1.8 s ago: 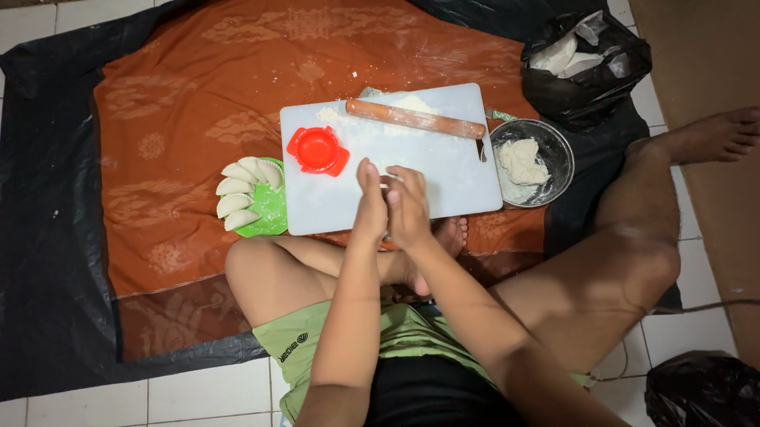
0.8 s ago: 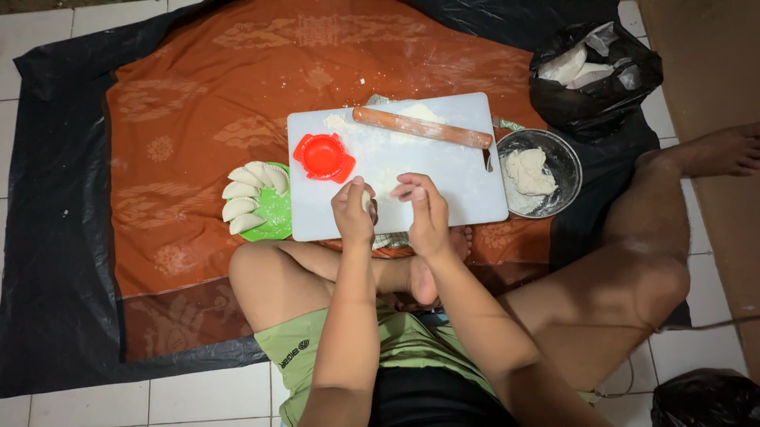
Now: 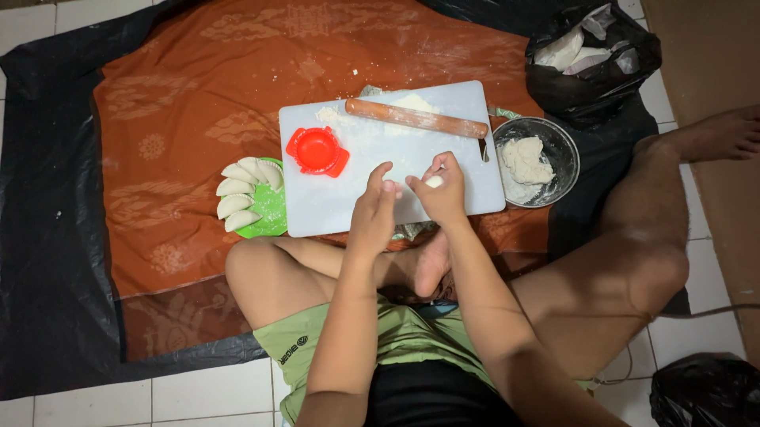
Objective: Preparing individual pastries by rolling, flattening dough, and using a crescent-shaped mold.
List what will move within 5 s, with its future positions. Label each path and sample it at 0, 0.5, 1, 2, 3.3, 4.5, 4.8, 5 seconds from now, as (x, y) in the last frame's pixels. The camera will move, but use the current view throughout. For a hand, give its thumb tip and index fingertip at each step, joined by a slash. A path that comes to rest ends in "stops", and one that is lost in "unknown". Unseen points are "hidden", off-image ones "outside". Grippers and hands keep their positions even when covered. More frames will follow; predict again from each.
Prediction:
small white dough ball: (435, 181) (345, 192) (406, 186) (371, 196) (371, 179) (359, 206) (395, 193) (419, 191)
left hand: (386, 182)/(390, 165) (350, 172)/(361, 185) (391, 165)/(400, 161) (358, 170)/(374, 186) (357, 167)/(372, 183) (345, 185)/(366, 191) (377, 172)/(379, 165) (379, 177)/(387, 176)
right hand: (412, 176)/(436, 168) (409, 181)/(381, 166) (419, 175)/(401, 176) (425, 184)/(413, 153) (406, 201)/(380, 180) (412, 183)/(391, 180) (414, 181)/(388, 190) (422, 166)/(417, 198)

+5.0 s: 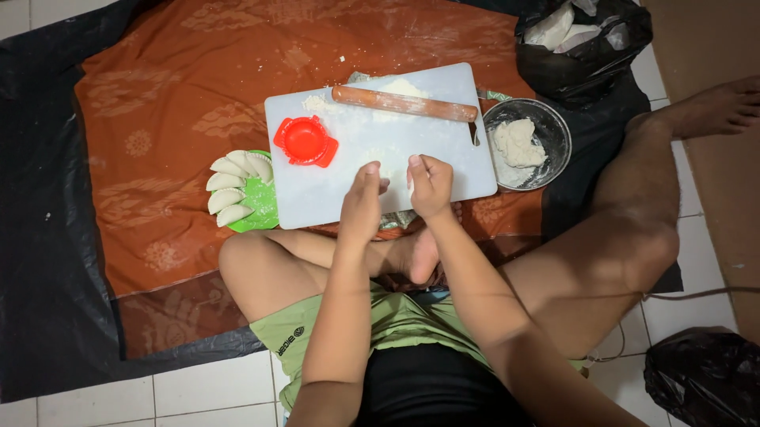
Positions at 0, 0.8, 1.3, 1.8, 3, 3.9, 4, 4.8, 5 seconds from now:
small white dough ball: (411, 179) (337, 194) (418, 191) (361, 177) (357, 200) (432, 176) (425, 182) (387, 203) (398, 196)
left hand: (370, 166)/(378, 165) (323, 169)/(347, 180) (362, 167)/(386, 167) (372, 164)/(367, 159) (340, 170)/(351, 187) (374, 172)/(381, 170) (383, 171)/(386, 165) (356, 170)/(381, 186) (387, 169)/(369, 172)
right hand: (414, 154)/(409, 186) (389, 190)/(361, 183) (423, 160)/(414, 194) (415, 168)/(391, 157) (395, 168)/(393, 169) (412, 164)/(429, 152) (420, 155)/(428, 150) (414, 196)/(368, 182) (408, 183)/(375, 184)

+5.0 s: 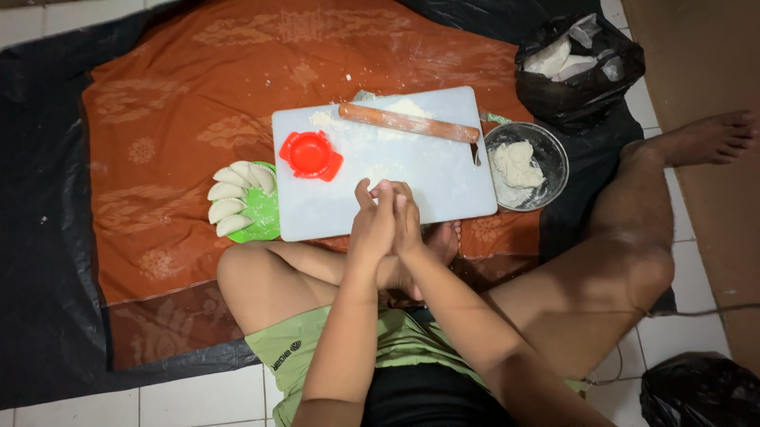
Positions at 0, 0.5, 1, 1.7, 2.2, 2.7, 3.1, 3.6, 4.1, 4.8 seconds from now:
small white dough ball: (397, 207) (427, 190) (348, 193) (407, 203) (433, 195) (401, 197) (373, 199) (441, 187) (341, 194) (338, 194)
left hand: (386, 180)/(368, 183) (369, 182)/(381, 180) (360, 179)/(358, 182) (368, 173)/(386, 167) (345, 173)/(330, 177) (376, 162)/(377, 162) (362, 171)/(377, 189) (387, 171)/(403, 177) (350, 178)/(353, 178) (401, 184)/(384, 182)
right hand: (407, 194)/(374, 195) (407, 179)/(422, 178) (420, 184)/(384, 163) (417, 180)/(399, 193) (434, 165)/(435, 191) (423, 186)/(391, 150) (413, 191)/(392, 173) (423, 169)/(437, 188) (407, 185)/(387, 157) (398, 181)/(405, 206)

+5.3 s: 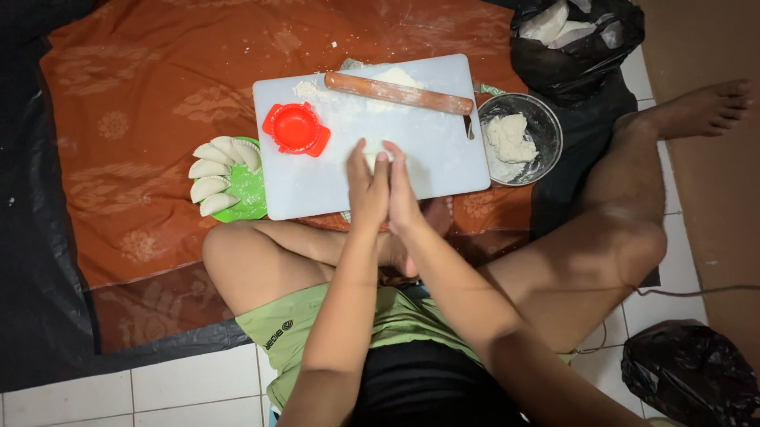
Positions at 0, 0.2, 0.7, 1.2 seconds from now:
small white dough ball: (327, 175) (326, 175) (383, 177) hidden
left hand: (384, 153)/(365, 141) (332, 153)/(343, 168) (360, 156)/(367, 153) (384, 161)/(372, 153)
right hand: (416, 150)/(394, 148) (394, 163)/(368, 150) (401, 168)/(376, 174) (413, 150)/(390, 141)

